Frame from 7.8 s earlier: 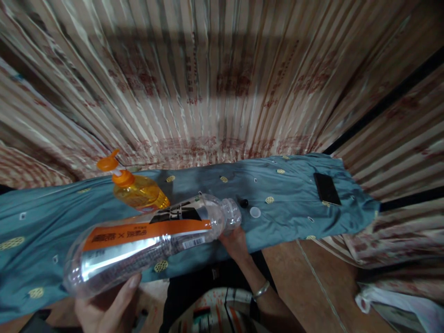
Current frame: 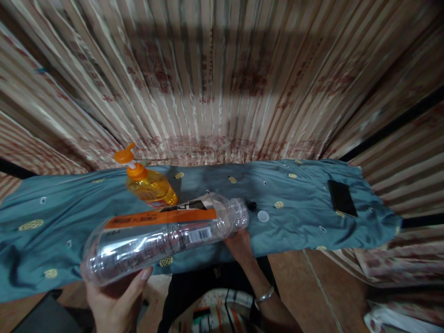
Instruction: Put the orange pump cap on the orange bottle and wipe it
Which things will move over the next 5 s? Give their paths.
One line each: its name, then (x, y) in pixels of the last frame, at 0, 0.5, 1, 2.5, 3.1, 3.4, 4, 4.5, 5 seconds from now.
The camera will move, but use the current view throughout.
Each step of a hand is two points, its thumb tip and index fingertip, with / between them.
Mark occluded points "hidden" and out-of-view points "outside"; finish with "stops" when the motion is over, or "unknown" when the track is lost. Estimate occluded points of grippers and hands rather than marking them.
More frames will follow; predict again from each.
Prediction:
left hand: (151, 259)/(114, 241) (153, 257)/(114, 239) (154, 256)/(110, 235) (149, 259)/(120, 244) (153, 256)/(123, 249) (153, 256)/(125, 249) (153, 254)/(120, 241) (153, 253)/(122, 240) (156, 252)/(126, 242)

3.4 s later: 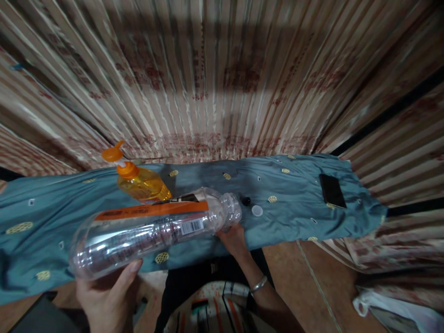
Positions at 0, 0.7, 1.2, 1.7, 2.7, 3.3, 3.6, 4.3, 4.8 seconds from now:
left hand: (146, 253)/(117, 247) (146, 251)/(112, 239) (146, 249)/(114, 238) (149, 248)/(117, 240) (145, 248)/(117, 237) (146, 249)/(103, 227) (146, 249)/(109, 232) (145, 247)/(116, 243) (146, 249)/(115, 243)

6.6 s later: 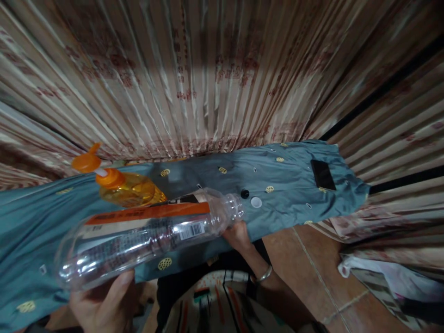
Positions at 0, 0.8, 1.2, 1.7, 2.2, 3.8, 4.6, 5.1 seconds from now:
large clear plastic bottle with orange and silver label: (150, 238) (153, 236) (153, 234) (155, 233) (155, 235) hidden (156, 254) (157, 257)
left hand: (138, 259)/(116, 255) (140, 267)/(89, 248) (142, 264)/(94, 247) (142, 267)/(92, 247) (145, 268)/(98, 246) unknown

